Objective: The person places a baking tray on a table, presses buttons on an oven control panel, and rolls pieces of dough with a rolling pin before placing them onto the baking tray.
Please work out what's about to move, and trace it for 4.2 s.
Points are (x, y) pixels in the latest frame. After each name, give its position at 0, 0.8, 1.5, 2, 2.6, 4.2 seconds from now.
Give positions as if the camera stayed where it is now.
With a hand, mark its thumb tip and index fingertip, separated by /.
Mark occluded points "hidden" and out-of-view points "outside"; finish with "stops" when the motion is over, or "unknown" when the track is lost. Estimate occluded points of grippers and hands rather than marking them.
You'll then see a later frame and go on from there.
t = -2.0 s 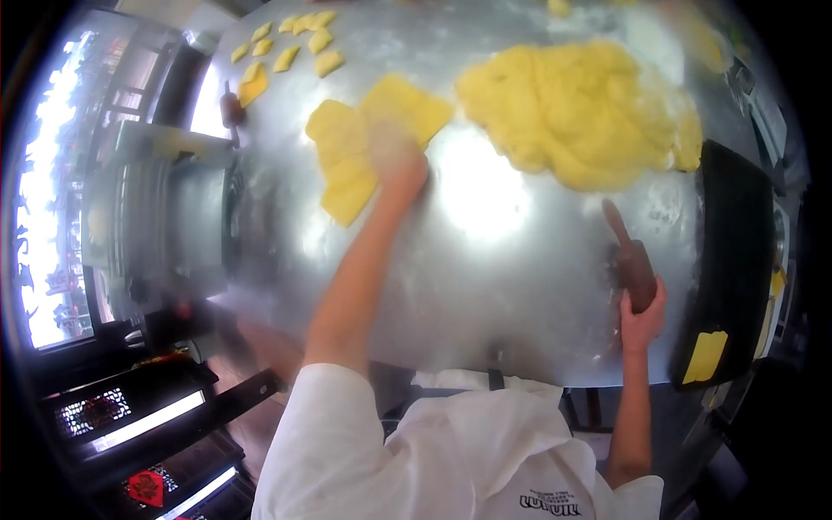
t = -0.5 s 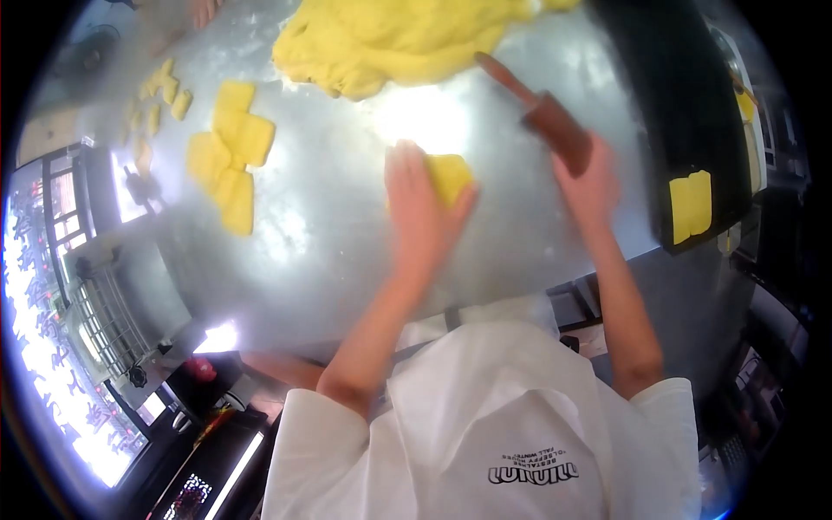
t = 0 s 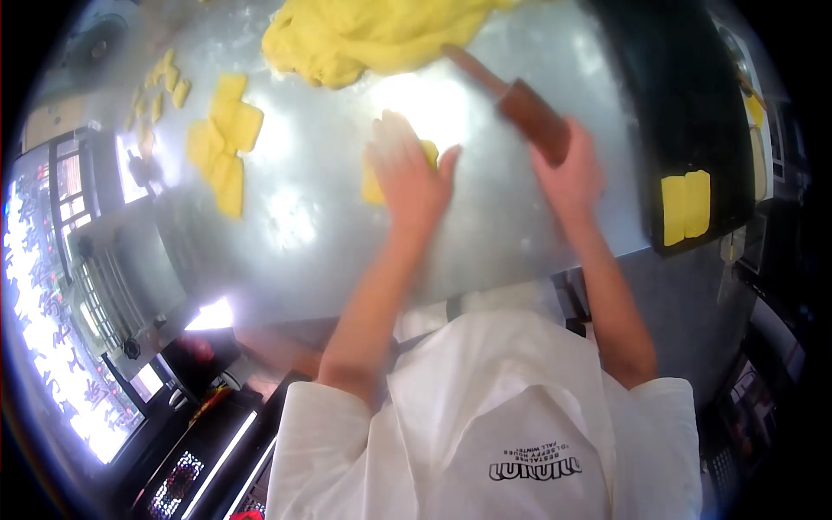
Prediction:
wooden rolling pin: (536, 121) (506, 127) (444, 131) (561, 131) (581, 140) (583, 139)
flat square of yellow dough: (400, 173) (398, 176) (392, 177) (406, 177) (465, 207) (465, 207)
left hand: (447, 150)/(401, 118) (365, 163)/(344, 138) (338, 150)/(329, 141) (384, 176)/(378, 174) (428, 210)/(416, 184) outside
right hand: (538, 149)/(567, 117) (505, 161)/(531, 122) (468, 134)/(486, 111) (577, 154)/(592, 145) (582, 166)/(605, 144) (580, 159)/(614, 132)

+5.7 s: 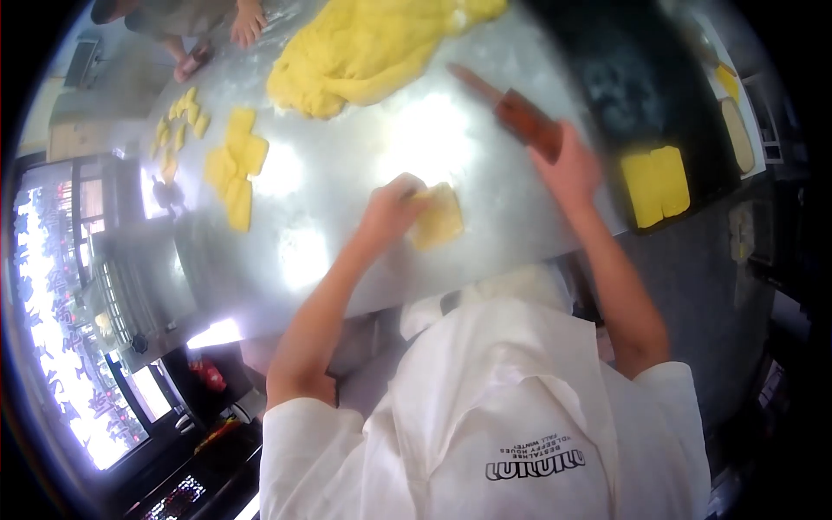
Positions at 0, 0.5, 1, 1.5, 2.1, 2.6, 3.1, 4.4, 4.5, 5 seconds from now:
wooden rolling pin: (529, 125) (529, 124) (528, 125) (515, 124) (453, 206) (452, 214) (499, 131) (506, 166) (508, 160) (439, 180)
flat square of yellow dough: (433, 216) (442, 202) (449, 203) (436, 193) (436, 202) (436, 202) (444, 203) (436, 195) stops
left hand: (427, 203)/(419, 192) (438, 215)/(433, 190) (454, 188)/(449, 162) (475, 192)/(441, 155) (389, 195)/(384, 212) (393, 207)/(387, 215) (463, 242)/(450, 192) (403, 203)/(382, 186) (393, 204)/(375, 188) (382, 192)/(381, 209)
right hand: (536, 149)/(560, 120) (533, 152)/(559, 122) (533, 151)/(558, 120) (518, 153)/(540, 118) (468, 218)/(464, 171) (464, 223)/(472, 174) (505, 148)/(523, 125) (511, 192)/(529, 161) (513, 189)/(531, 152) (453, 174)/(457, 144)

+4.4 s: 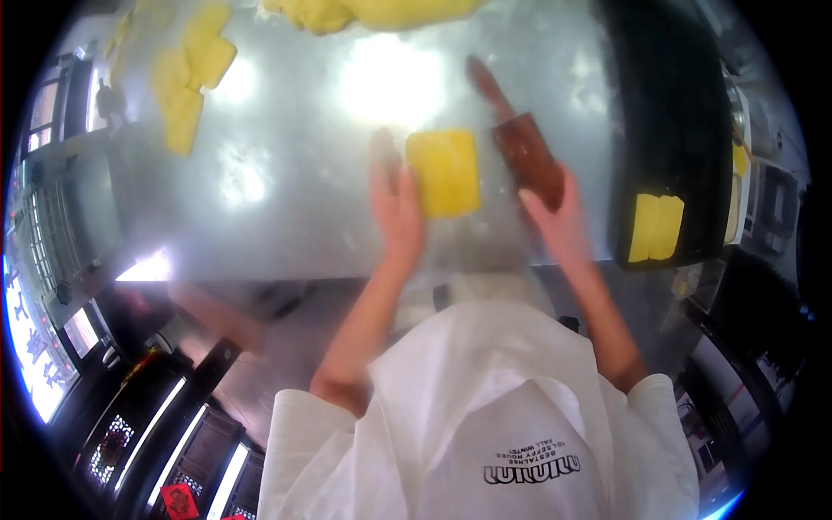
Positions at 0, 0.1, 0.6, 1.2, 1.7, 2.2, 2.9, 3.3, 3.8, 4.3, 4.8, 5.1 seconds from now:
wooden rolling pin: (528, 159) (532, 154) (448, 151) (444, 154) (522, 129) (572, 126) (567, 128) (509, 171) (518, 185) (508, 162) (456, 195) (456, 209)
flat square of yellow dough: (443, 173) (443, 173) (443, 173) (443, 173) (443, 173) (467, 167) (455, 169) (455, 164) (452, 162) (461, 169) stops
left hand: (399, 168)/(375, 138) (384, 165)/(363, 138) (372, 145)/(363, 165) (362, 151)/(357, 167) (404, 127)/(391, 117) (458, 181)/(456, 163) (461, 143)/(471, 114) (412, 134)/(402, 98) (437, 138)/(415, 99) (403, 124)/(398, 99) (394, 159)/(379, 177) (397, 162)/(382, 178)
right hand: (526, 191)/(553, 162) (529, 189)/(560, 155) (473, 151)/(485, 116) (461, 165)/(473, 112) (549, 139)/(551, 129) (595, 148)/(601, 140) (581, 152)/(595, 143) (505, 196)/(518, 180) (514, 212)/(533, 192) (517, 199)/(545, 157) (476, 224)/(504, 169) (475, 235)/(508, 177)

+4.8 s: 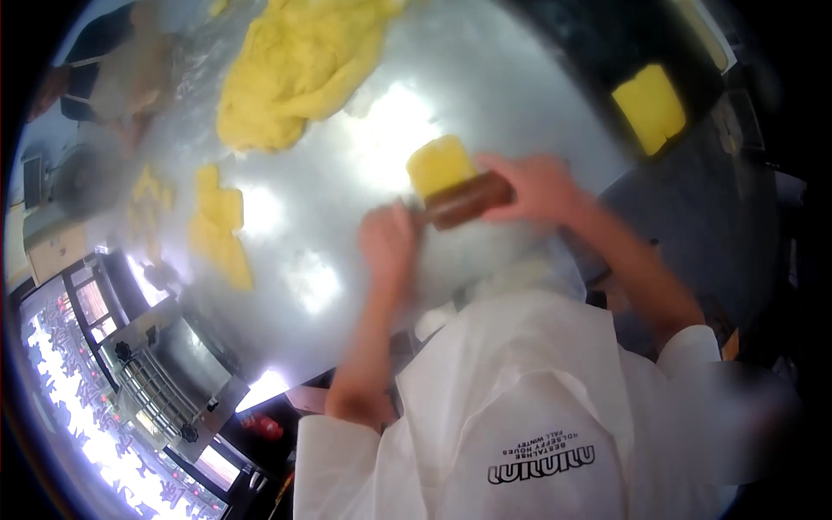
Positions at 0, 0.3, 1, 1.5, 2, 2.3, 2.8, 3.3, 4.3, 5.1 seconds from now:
wooden rolling pin: (468, 200) (475, 210) (525, 95) stops
flat square of yellow dough: (445, 177) (445, 177) (449, 180) (453, 182) (462, 193) (499, 168) (662, 97) (686, 79) stops
left hand: (401, 203)/(400, 223) (404, 205)/(403, 222) (500, 233)/(473, 184) (421, 159)/(412, 129) (448, 183)/(443, 173) (493, 167)/(484, 156) (658, 65)/(647, 55) (682, 56)/(677, 50) (671, 56)/(665, 47) (688, 108)/(681, 72)
right hand: (489, 214)/(484, 156) (495, 223)/(491, 160) (547, 128)/(567, 95) (518, 142)/(514, 116) (498, 179)/(488, 147) (507, 198)/(494, 175) (682, 111)/(674, 114) (703, 95)/(702, 104) (704, 91)/(702, 86) (681, 51)/(679, 44)

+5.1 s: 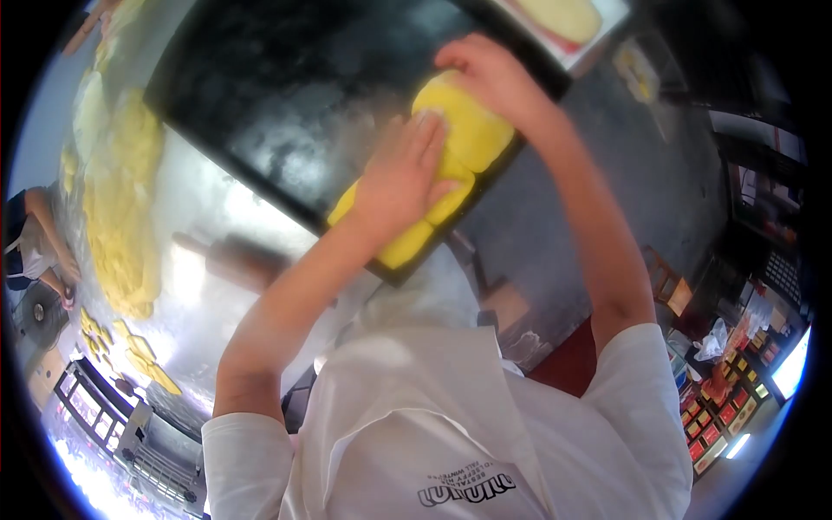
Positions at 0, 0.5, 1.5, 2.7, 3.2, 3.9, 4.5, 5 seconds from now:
left hand: (456, 183)/(442, 125) (383, 145)/(383, 113) (396, 135)/(389, 128) (366, 172)/(360, 147) (372, 175)/(367, 147) (421, 218)/(415, 175) (323, 186)/(327, 171) (320, 196)/(325, 187)
right hand: (454, 74)/(450, 63) (462, 88)/(456, 79) (430, 148)/(421, 141) (409, 138)/(397, 122) (397, 134)/(391, 128) (414, 128)/(410, 123) (392, 174)/(387, 172) (364, 191)/(358, 186)

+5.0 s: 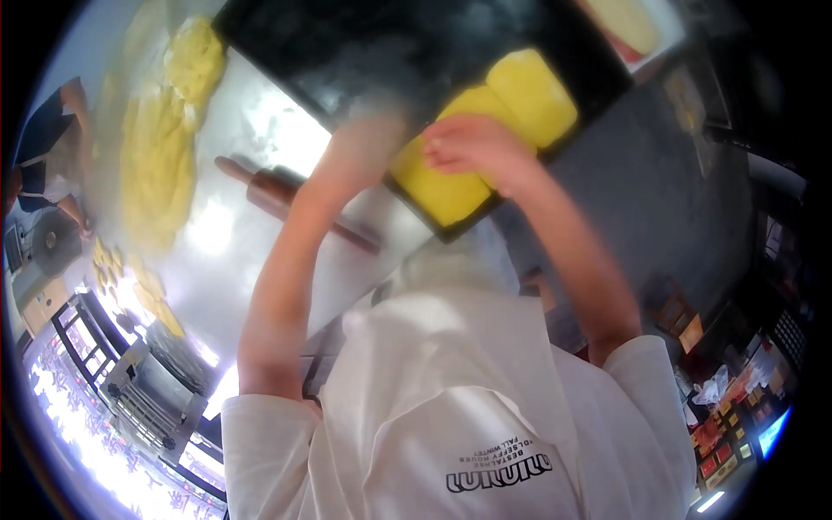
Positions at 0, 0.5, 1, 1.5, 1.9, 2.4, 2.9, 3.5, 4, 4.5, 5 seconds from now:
left hand: (388, 137)/(393, 130) (382, 144)/(387, 143) (395, 158)/(389, 148) (396, 158)/(390, 152) (389, 154)/(391, 146) (443, 222)/(446, 195) (471, 250)/(468, 197) (513, 225)/(512, 165) (538, 187)/(534, 125) (527, 169)/(531, 117) (245, 268)/(234, 254)
right hand: (436, 136)/(427, 133) (418, 151)/(406, 150) (447, 211)/(450, 196) (449, 211)/(449, 204) (468, 185)/(471, 166) (481, 192)/(482, 175) (518, 137)/(523, 130) (609, 131)/(605, 131) (606, 122)/(604, 116) (569, 60)/(566, 43) (289, 231)/(255, 184)

